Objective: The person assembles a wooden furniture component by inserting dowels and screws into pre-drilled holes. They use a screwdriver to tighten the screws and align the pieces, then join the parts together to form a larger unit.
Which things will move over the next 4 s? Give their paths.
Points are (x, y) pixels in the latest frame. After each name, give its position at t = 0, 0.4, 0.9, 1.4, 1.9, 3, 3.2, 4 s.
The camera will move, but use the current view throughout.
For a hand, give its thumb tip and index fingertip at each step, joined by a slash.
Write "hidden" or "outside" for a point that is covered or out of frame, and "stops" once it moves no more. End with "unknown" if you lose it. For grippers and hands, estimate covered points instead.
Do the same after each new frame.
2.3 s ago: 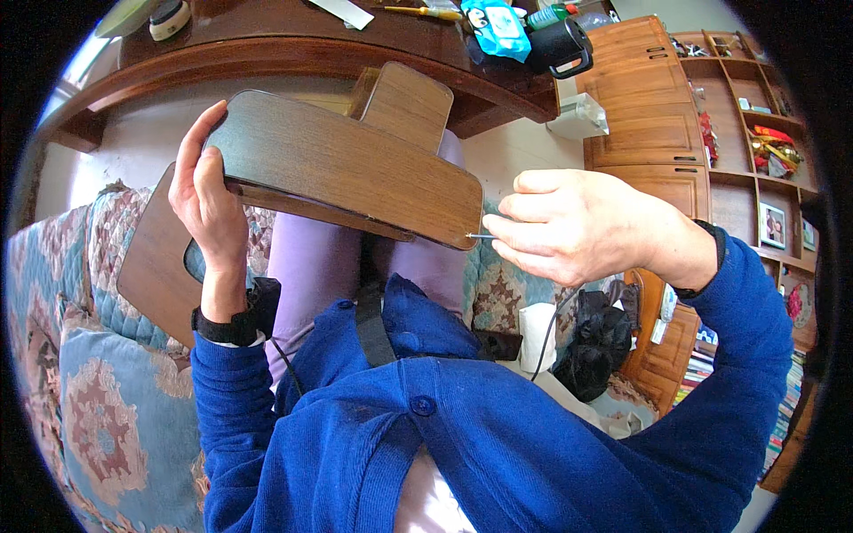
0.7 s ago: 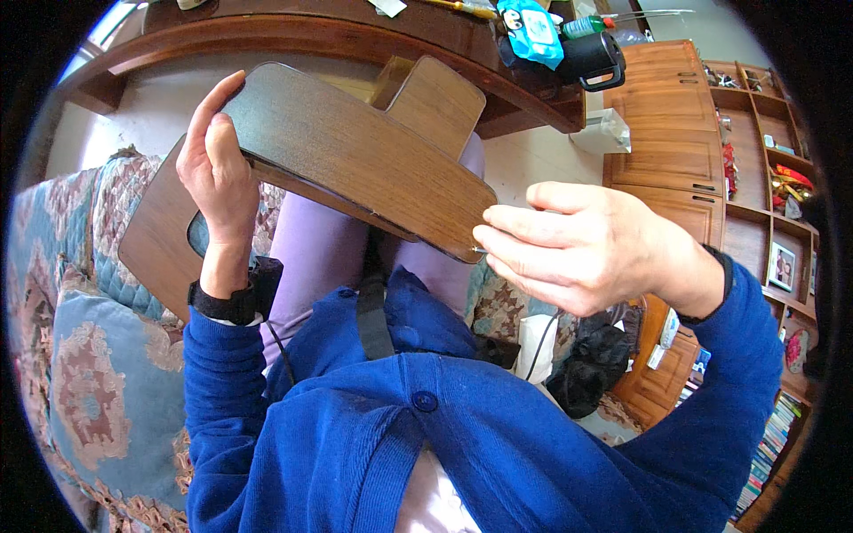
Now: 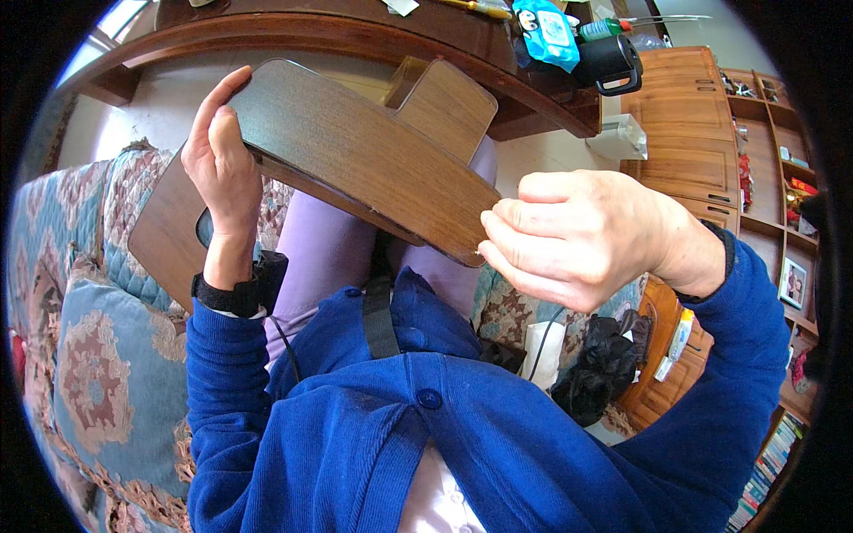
silver hex key: (478, 253) (491, 260) (499, 272) hidden hidden hidden hidden (486, 261)
right hand: (530, 267)/(506, 245) (519, 278)/(545, 267) (504, 305)/(516, 265) (542, 295)/(512, 268) (502, 296)/(519, 280) (519, 279)/(526, 260) (522, 274)/(528, 255) (521, 266)/(548, 261)

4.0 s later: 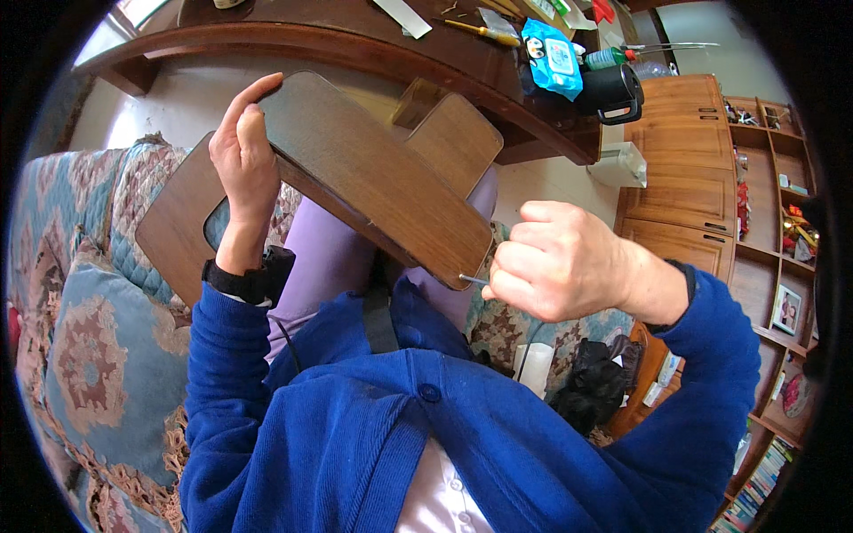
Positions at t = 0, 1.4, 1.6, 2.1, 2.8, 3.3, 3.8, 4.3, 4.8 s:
silver hex key: (475, 280) (467, 278) (463, 279) (462, 287) (462, 288) (471, 301) (465, 298) stops
right hand: (507, 286)/(532, 282) (518, 297)/(490, 277) (515, 292)/(486, 272) (508, 307)/(512, 292) (465, 302)/(500, 301) (498, 324)/(488, 286) (507, 305)/(512, 292) (497, 324)/(514, 314) (472, 322)/(503, 323)

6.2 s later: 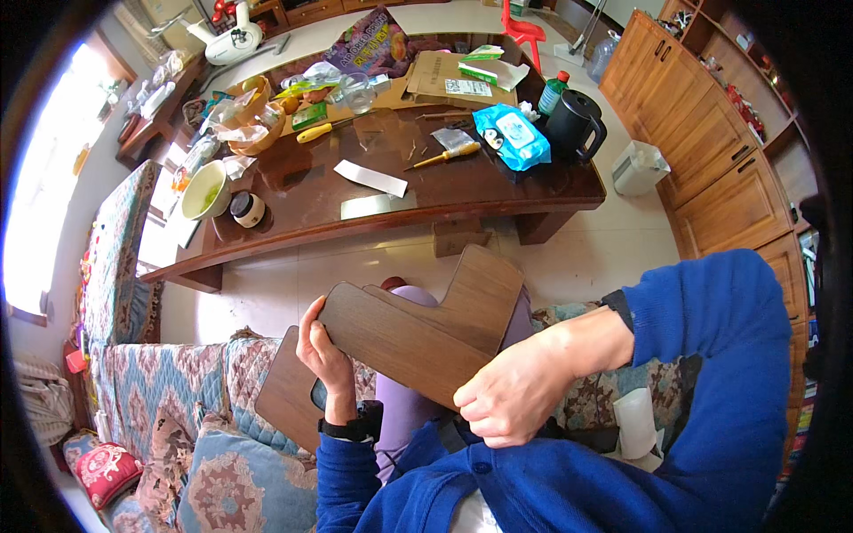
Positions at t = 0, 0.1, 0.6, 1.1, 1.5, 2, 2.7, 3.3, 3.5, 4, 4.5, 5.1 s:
wooden shelf assembly: (407, 346) (406, 345) (410, 342) (409, 344) (411, 345) (408, 345) (418, 357) (399, 340) (396, 342) (393, 335) (411, 347) (407, 350)
brass screw: hidden hidden hidden hidden hidden hidden hidden hidden hidden (377, 158) (324, 312) (333, 315)
left hand: (314, 324)/(322, 299) (315, 321)/(324, 297) (314, 316)/(325, 295) (320, 316)/(332, 295) (322, 314)/(333, 295) (321, 313)/(331, 295) (319, 324)/(328, 308) (351, 330)/(326, 305) (355, 328)/(320, 299) (347, 335)/(318, 293) (356, 333)/(320, 291) (355, 333)/(321, 292)
right hand: (503, 430)/(502, 417) (502, 433)/(500, 421) (516, 419)/(512, 408) (492, 439)/(490, 425) (495, 438)/(504, 423) (488, 438)/(499, 421) (433, 170)/(436, 167) (427, 148)/(429, 149) (433, 148)/(430, 150) (376, 151)/(373, 150) (330, 307)/(318, 296) (332, 308)/(326, 294)

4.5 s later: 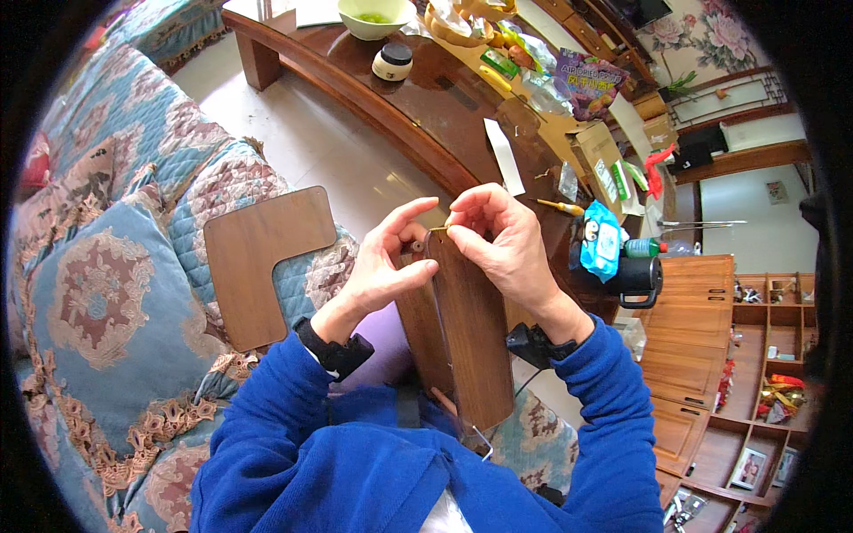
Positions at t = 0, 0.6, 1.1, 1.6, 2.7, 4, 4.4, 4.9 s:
wooden shelf assembly: (471, 326) (468, 327) (468, 327) (463, 329) (454, 334) (450, 331) (451, 331) (459, 336)
silver hex key: (485, 444) (485, 444) (485, 444) (485, 444) (485, 444) (485, 444) (475, 452) (564, 356)
brass screw: (440, 228) (442, 239) (444, 239) (442, 245) (414, 254) hidden hidden hidden
left hand: (434, 269)/(433, 201) (434, 269)/(435, 203) (433, 269)/(436, 204) (418, 261)/(434, 228) (418, 266)/(434, 238) (411, 236)/(416, 211) (417, 233)/(423, 209) (420, 238)/(431, 215)
right hand: (451, 230)/(452, 210) (455, 234)/(458, 217) (458, 236)/(461, 222) (454, 240)/(455, 236) (429, 259)/(431, 249) (501, 429)/(500, 409) (476, 440)/(481, 435) (548, 364)/(550, 350)

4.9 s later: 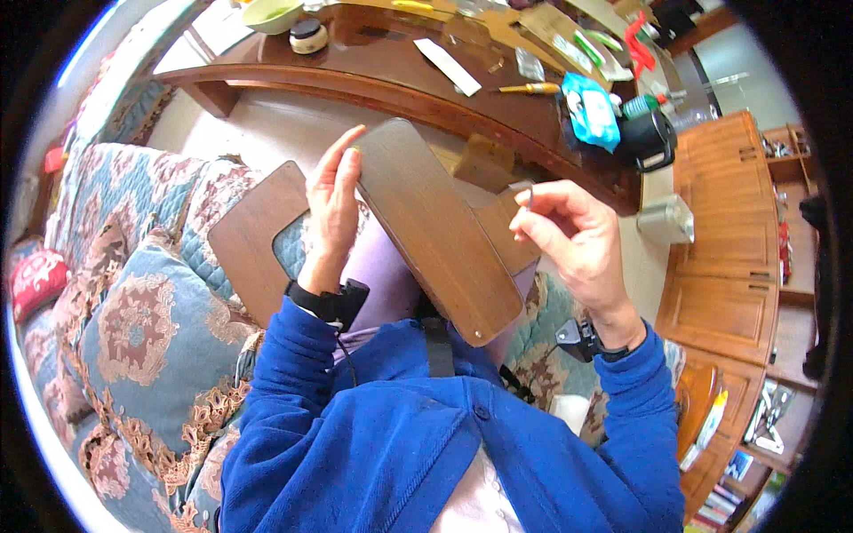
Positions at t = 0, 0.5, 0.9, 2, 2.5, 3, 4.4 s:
silver hex key: (529, 200) (366, 140) (365, 147) (360, 157) (344, 161) (328, 165) (380, 129)
left hand: (353, 153)/(361, 131) (364, 169)/(364, 134) (367, 172)/(367, 135) (381, 167)/(361, 187) (361, 160)/(346, 183) (320, 170)/(313, 166) (366, 153)/(368, 149)
right hand: (524, 221)/(519, 204) (393, 150)/(386, 145) (391, 154)/(388, 148) (372, 171)/(377, 172) (397, 242)/(402, 139) (394, 255)/(400, 147) (388, 247)/(398, 149)

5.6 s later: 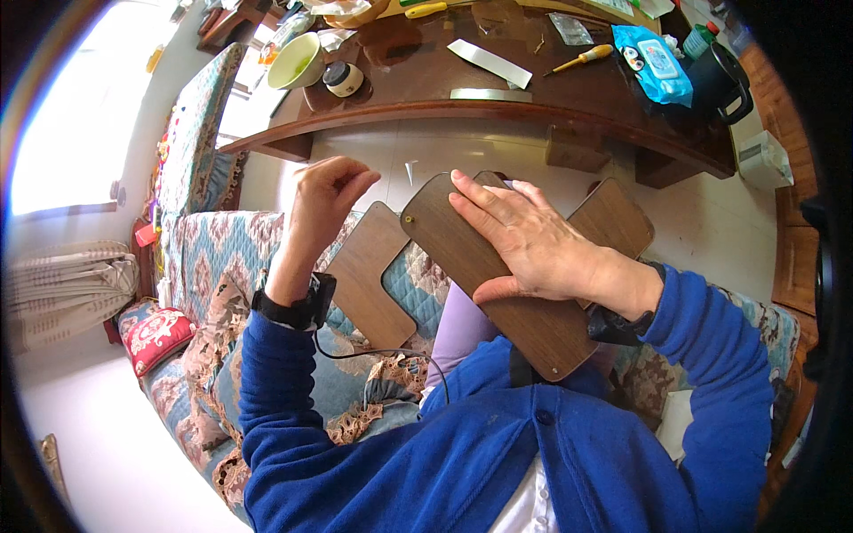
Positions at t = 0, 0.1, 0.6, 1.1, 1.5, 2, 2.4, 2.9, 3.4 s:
wooden shelf assembly: (504, 277) (505, 274) (509, 267) (497, 231) (493, 216) (451, 204) (442, 197) (475, 224) (499, 229)
left hand: (373, 177)/(363, 179) (373, 174)/(368, 179) (400, 208)/(402, 211) (422, 168)/(421, 167) (428, 158)/(426, 158) (416, 152)/(414, 154) (413, 143)/(417, 150) (413, 173)/(424, 164) (404, 217)/(413, 207)
right hand: (478, 299)/(460, 197) (482, 300)/(463, 198) (518, 289)/(512, 264) (510, 268)/(526, 267) (471, 239)/(504, 234) (429, 230)/(465, 231) (440, 208)/(472, 170) (521, 311)/(527, 224) (571, 287)/(567, 220)

